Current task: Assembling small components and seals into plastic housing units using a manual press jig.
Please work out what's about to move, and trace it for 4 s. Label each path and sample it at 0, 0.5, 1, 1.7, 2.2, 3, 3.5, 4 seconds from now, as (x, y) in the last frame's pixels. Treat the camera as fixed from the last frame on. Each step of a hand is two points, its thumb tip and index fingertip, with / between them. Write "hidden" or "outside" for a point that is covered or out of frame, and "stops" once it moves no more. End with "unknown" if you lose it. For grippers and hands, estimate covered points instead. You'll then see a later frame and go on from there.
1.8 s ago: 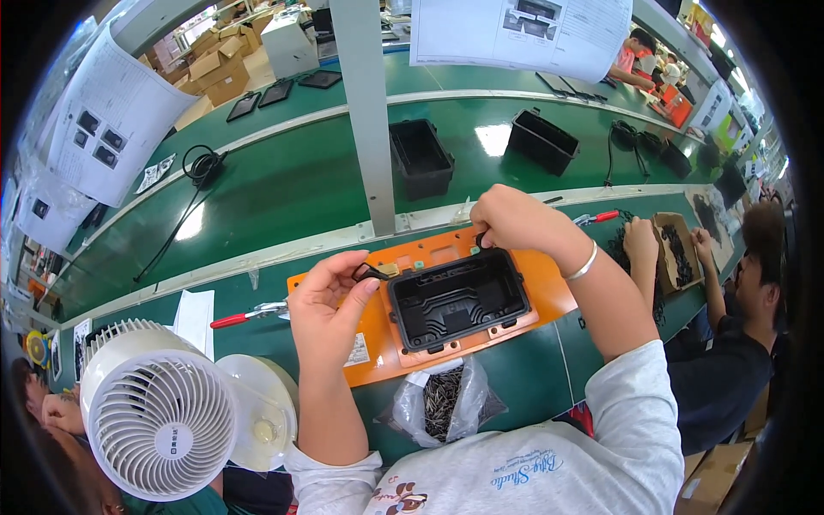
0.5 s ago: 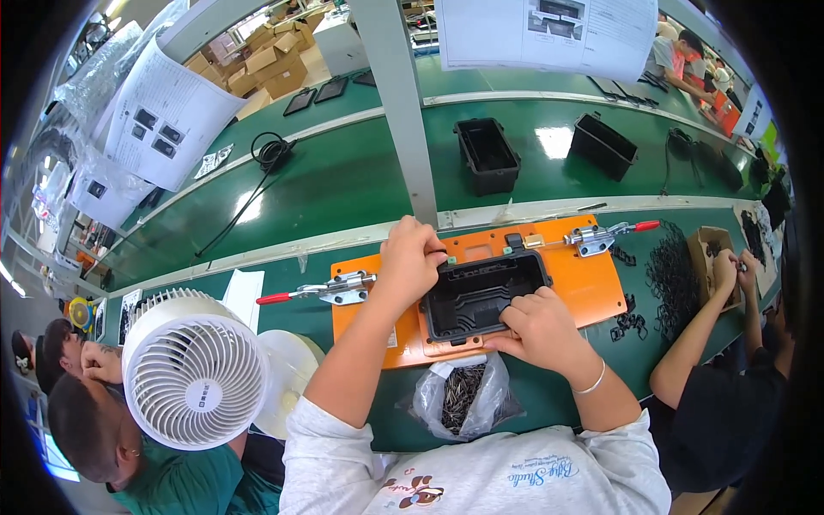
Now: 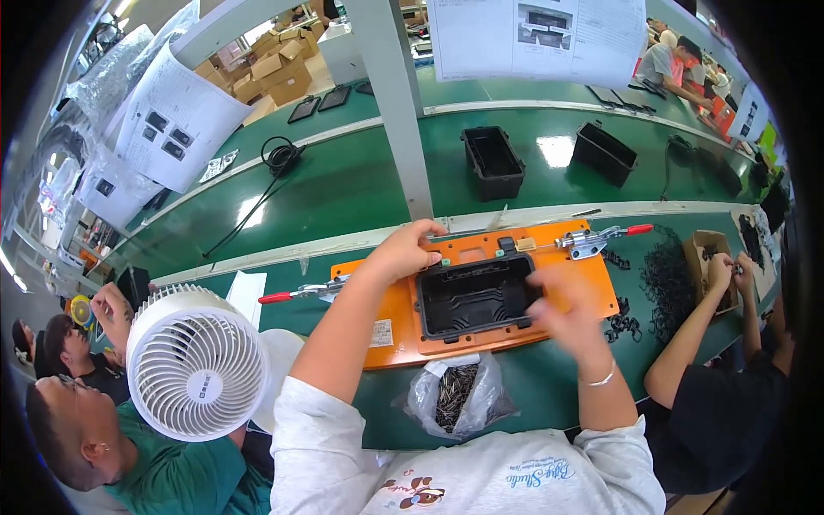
red-handled toggle clamp lever: (636, 229) (644, 232) (640, 213) (563, 228) (644, 209) (640, 232) stops
red-handled toggle clamp lever: (276, 297) (276, 297) (276, 297) (276, 297) (276, 297) (268, 276) (266, 278) (276, 272)
left hand: (441, 258)/(438, 234) (516, 271)/(505, 228) (514, 274)/(505, 233) (515, 274)/(503, 230) (286, 304)/(274, 305) (254, 264)/(244, 260) (253, 269)/(240, 266) (237, 257)/(256, 254)
right hand: (517, 311)/(528, 288) (677, 214)/(660, 214) (661, 162)/(665, 195) (537, 229)/(564, 239) (661, 160)/(656, 183) (442, 270)/(444, 250) (439, 264)/(445, 249) (439, 266)/(451, 251)

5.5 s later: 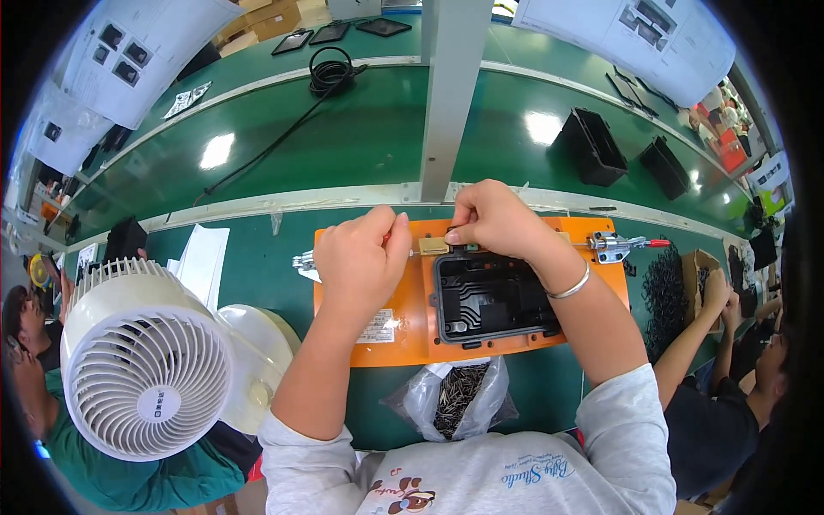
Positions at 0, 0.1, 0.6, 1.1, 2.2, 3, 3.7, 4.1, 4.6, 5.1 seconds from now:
black plastic housing: (494, 297) (494, 297) (494, 297) (494, 297) (547, 266) (567, 134) stops
black plastic housing: (592, 147) (592, 147) (592, 147) (592, 147) (592, 147) (629, 156) (563, 266) (556, 305) (515, 292) (510, 290)
red-handled toggle clamp lever: (384, 237) (369, 236) (300, 223) (239, 268) stops
small black latch clip: (456, 239) (456, 239) (457, 240) (459, 238) (503, 196) hidden hidden hidden hidden hidden
small black latch clip: (542, 236) (542, 236) (542, 236) (542, 236) (599, 201) hidden hidden hidden hidden hidden
left hand: (401, 217)/(383, 242) (390, 213)/(377, 240) (314, 198)/(323, 228) (288, 213)/(263, 195) (497, 293)/(461, 296) (490, 293)/(462, 278) (542, 328)/(494, 219) (512, 362)/(417, 232) (436, 358)/(430, 231) (436, 348)/(423, 236)
right hand: (449, 237)/(466, 230) (451, 237)/(469, 231) (451, 235)/(469, 231) (553, 267)/(576, 255) (605, 240)/(618, 246) (611, 206)/(620, 188) (572, 310)/(572, 234) (564, 333)/(561, 316) (541, 332)/(533, 322) (516, 352)/(530, 323)

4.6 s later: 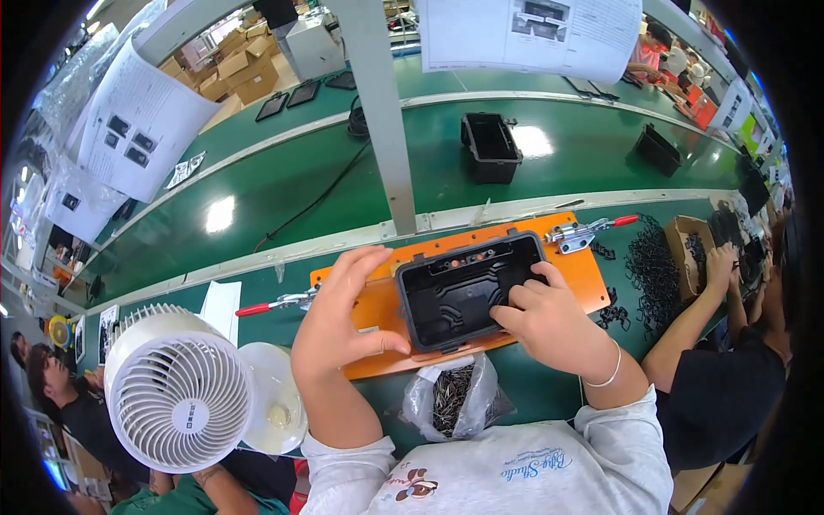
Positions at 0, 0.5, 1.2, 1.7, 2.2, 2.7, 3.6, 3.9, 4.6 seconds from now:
small black latch clip: hidden hidden hidden hidden hidden (562, 283) (494, 294) (489, 295) (485, 305)
left hand: (411, 356)/(387, 255) (405, 345)/(378, 258) (409, 354)/(382, 271) (405, 352)/(383, 278) (411, 357)/(387, 282) (491, 341)/(482, 293) (476, 317)/(470, 301) (471, 311)/(461, 295) (472, 332)/(468, 312)
right hand: (513, 324)/(502, 317) (492, 346)/(503, 319) (599, 257)/(618, 238) (586, 265)/(596, 258) (596, 263)/(606, 259) (547, 297)/(556, 277) (491, 303)/(492, 284) (490, 302)/(479, 291) (489, 310)/(480, 292)

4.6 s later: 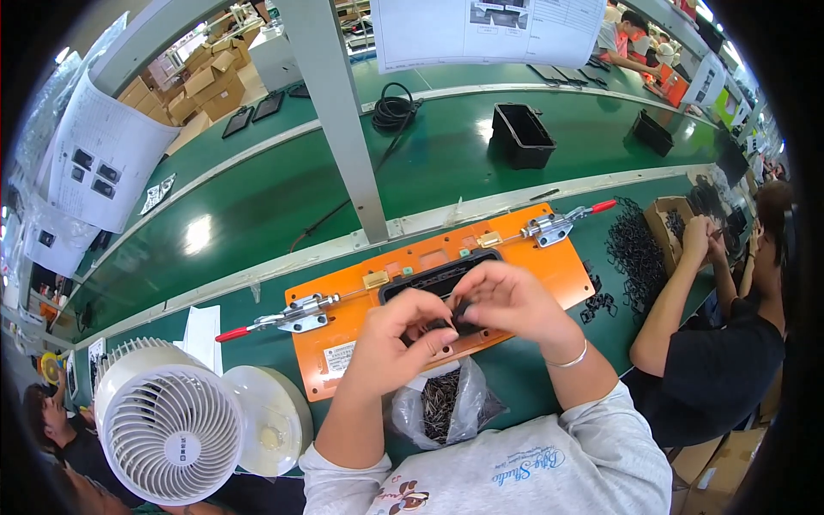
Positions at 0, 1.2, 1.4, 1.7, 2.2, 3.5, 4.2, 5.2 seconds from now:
small black latch clip: (463, 310) (470, 242) stops
small black latch clip: (431, 327) (361, 279) (362, 285) (389, 271) hidden (392, 271) stops
left hand: (452, 340)/(445, 320) (365, 292)/(358, 280) (373, 292)/(361, 265) (385, 275)/(390, 257) (387, 261)/(399, 252) (407, 295)/(391, 261) (401, 306)/(396, 278) (394, 308)/(400, 280)
right hand: (468, 316)/(457, 298) (468, 265)/(475, 242) (457, 339)/(465, 327) (452, 339)/(469, 332) stops

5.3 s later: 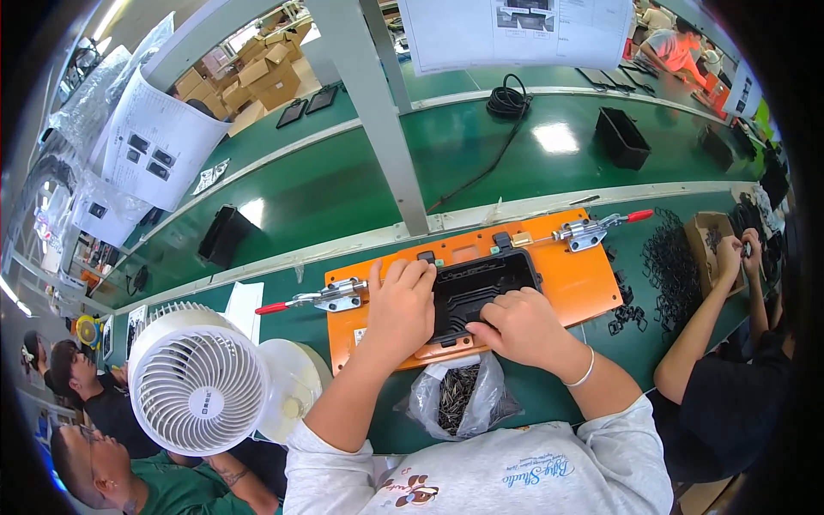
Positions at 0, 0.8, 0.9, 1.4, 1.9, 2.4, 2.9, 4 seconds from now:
red-handled toggle clamp lever: (637, 215) (637, 215) (637, 215) (637, 215) (637, 215) (637, 215) (636, 215) (632, 197)
left hand: (427, 296)/(434, 271) (452, 407)/(456, 401) (454, 409)/(456, 404) (454, 411)/(453, 405) (393, 288)/(395, 277) (405, 279)/(408, 268) (499, 272)/(488, 223) (492, 278)/(479, 226)

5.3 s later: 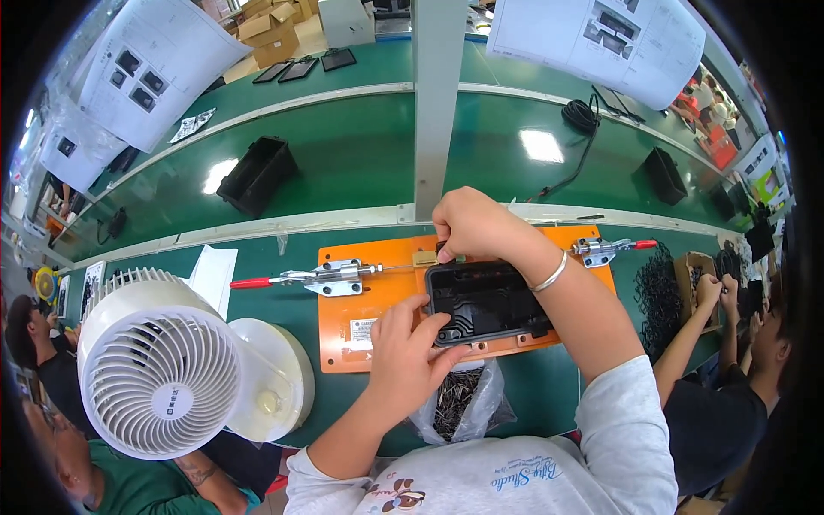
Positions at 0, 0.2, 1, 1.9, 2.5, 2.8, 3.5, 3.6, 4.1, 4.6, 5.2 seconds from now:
black plastic housing: (487, 303) (487, 303) (487, 303) (487, 303) (487, 303) (487, 303) (487, 303) (487, 303) (518, 292) (518, 297) (527, 147)
red-handled toggle clamp lever: (251, 283) (251, 283) (383, 248) (293, 236) (387, 249) (358, 243) (250, 281) stops
small black latch clip: (525, 244) (525, 244) (525, 244) (525, 244) (525, 244) (525, 244) (525, 244) (525, 244) (567, 230) (576, 226) hidden
small black latch clip: (442, 251) (448, 250) (446, 252) (446, 249) (447, 251) (445, 251) (442, 250) (442, 250) (465, 240) (469, 246) hidden
left hand: (461, 351)/(443, 320) (324, 295)/(296, 273) (386, 228)/(376, 248) (306, 212)/(311, 238) (393, 235)/(384, 249) (376, 226)/(368, 248) (406, 261)/(375, 259) (447, 292)/(414, 290) (457, 306)/(427, 309) (472, 320)/(432, 324) (500, 364)/(484, 324)
right hand: (444, 259)/(454, 239) (446, 261)/(458, 241) (445, 259)/(454, 241) (449, 250)/(459, 243) (447, 249)/(457, 242) (452, 247)/(464, 242) (480, 218)/(494, 215) (520, 235)/(539, 226) (581, 272)/(597, 281) (589, 260)/(597, 266) (567, 154)/(559, 155)

